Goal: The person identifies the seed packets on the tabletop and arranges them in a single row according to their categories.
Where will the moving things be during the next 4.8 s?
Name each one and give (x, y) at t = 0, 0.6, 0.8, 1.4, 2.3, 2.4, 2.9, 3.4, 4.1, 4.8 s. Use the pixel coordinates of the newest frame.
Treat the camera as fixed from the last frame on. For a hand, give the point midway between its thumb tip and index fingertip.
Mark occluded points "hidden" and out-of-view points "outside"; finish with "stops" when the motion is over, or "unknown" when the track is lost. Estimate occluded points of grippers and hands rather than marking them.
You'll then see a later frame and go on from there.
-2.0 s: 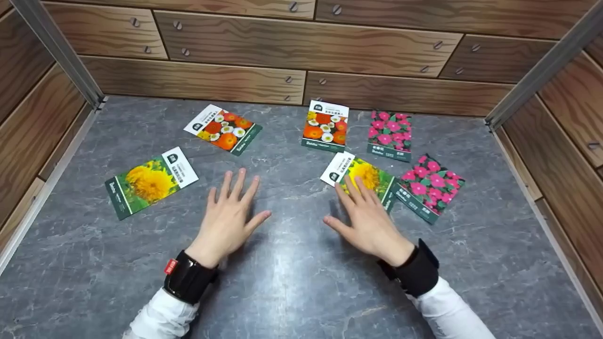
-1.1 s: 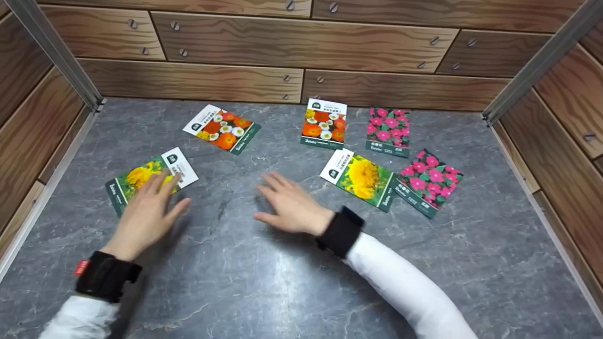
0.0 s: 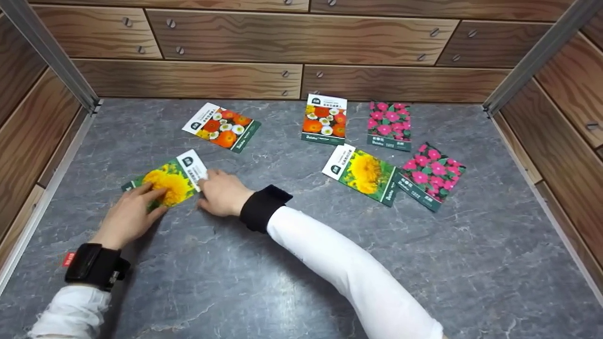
yellow sunflower seed packet: (168, 185) (192, 189) (206, 184) (251, 188) (246, 168) (247, 167) (232, 173) (230, 188) (238, 199) (211, 194)
left hand: (182, 201) (207, 206) (205, 191) (237, 176) (230, 172) (232, 173) (217, 177) (222, 193) (241, 211) (217, 211)
right hand: (213, 199) (234, 182) (244, 177) (285, 175) (282, 181) (283, 178) (264, 188) (257, 202) (259, 224) (234, 219)

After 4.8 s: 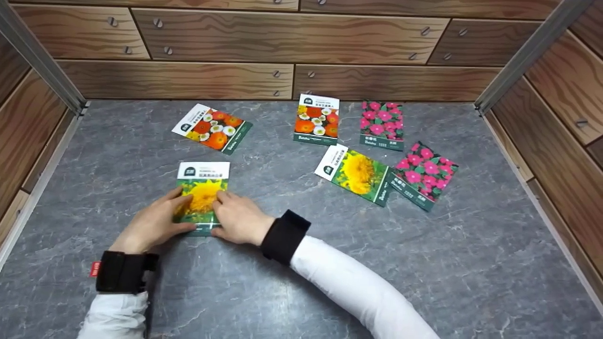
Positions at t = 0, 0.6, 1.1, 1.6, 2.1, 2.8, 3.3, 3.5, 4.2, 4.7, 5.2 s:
yellow sunflower seed packet: (355, 173) (355, 173) (355, 173) (355, 173) (355, 173) (355, 173) (353, 172) (354, 173) (355, 175) (347, 177) (323, 163)
left hand: (208, 214) (203, 214) (202, 213) (217, 193) (258, 201) (277, 205) (320, 192) (332, 189) (344, 190) (331, 179) (298, 168)
right hand: (225, 222) (219, 223) (217, 222) (242, 215) (301, 213) (339, 190) (368, 176) (372, 173) (369, 174) (368, 169) (356, 168)

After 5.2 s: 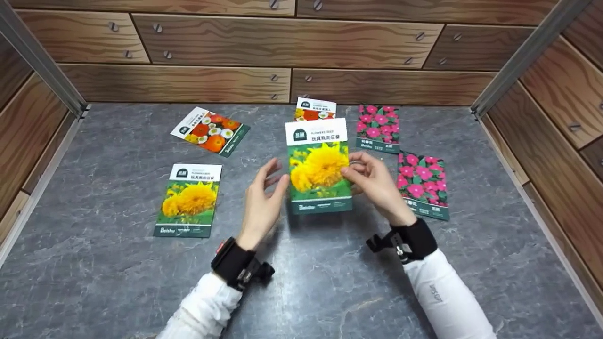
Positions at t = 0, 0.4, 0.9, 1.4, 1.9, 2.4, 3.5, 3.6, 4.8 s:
yellow sunflower seed packet: (318, 166) (307, 171) (302, 169) (292, 175) (260, 188) (251, 196) (249, 202) (247, 202) (244, 202)
left hand: (294, 171) (289, 176) (285, 174) (277, 180) (251, 191) (243, 200) (258, 218) (257, 218) (252, 217)
right hand: (351, 171) (337, 181) (335, 179) (328, 177) (291, 190) (279, 204) (273, 224) (272, 224) (268, 223)

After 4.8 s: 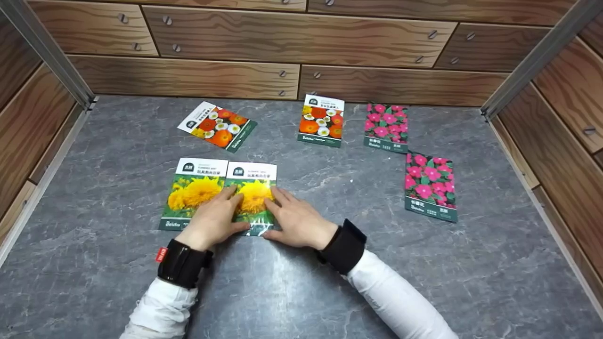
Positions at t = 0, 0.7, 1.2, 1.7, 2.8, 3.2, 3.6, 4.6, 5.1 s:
orange and white poppy seed packet: (217, 126) (217, 126) (217, 126) (218, 126) (229, 129) (236, 124) (239, 106) (281, 139) (295, 149)
left hand: (257, 213) (256, 202) (243, 174) (226, 153) (251, 157) (251, 158) (248, 137) (264, 151) (278, 160)
right hand: (273, 220) (277, 207) (277, 182) (254, 155) (267, 137) (271, 130) (277, 124) (315, 173) (330, 158)

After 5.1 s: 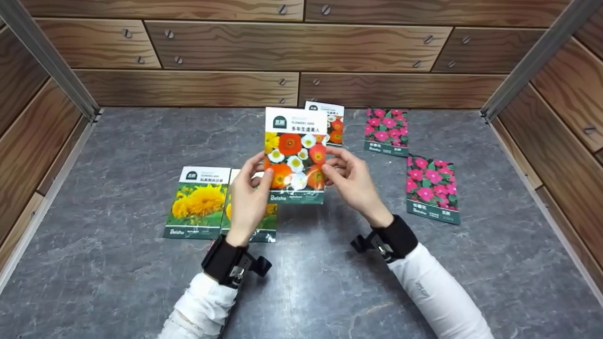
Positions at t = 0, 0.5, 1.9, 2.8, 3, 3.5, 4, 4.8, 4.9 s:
orange and white poppy seed packet: (296, 155) (305, 163) (312, 201) (306, 207) stops
left hand: (280, 167) (287, 171) (317, 220) (313, 225) (313, 224) (310, 223) (309, 224) (314, 210) (313, 203)
right hand: (331, 163) (341, 159) (336, 195) (326, 217) stops

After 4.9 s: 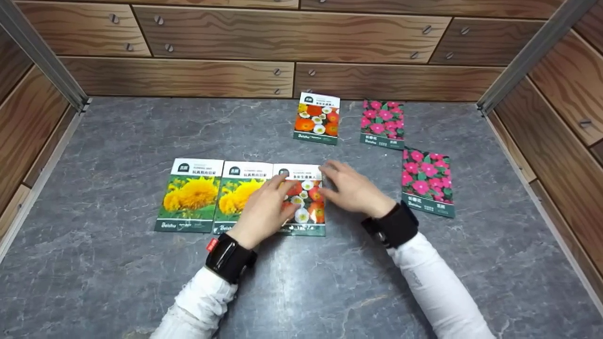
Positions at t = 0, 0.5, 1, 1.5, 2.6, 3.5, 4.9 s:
orange and white poppy seed packet: (317, 118) (317, 118) (310, 122) (294, 129) (304, 115) (313, 150) (355, 171)
left hand: (308, 196) (301, 168) (295, 153) (292, 157) (286, 139) (295, 158) (345, 196)
right hand: (327, 182) (330, 147) (326, 151) (315, 154) (332, 134) (347, 171) (385, 170)

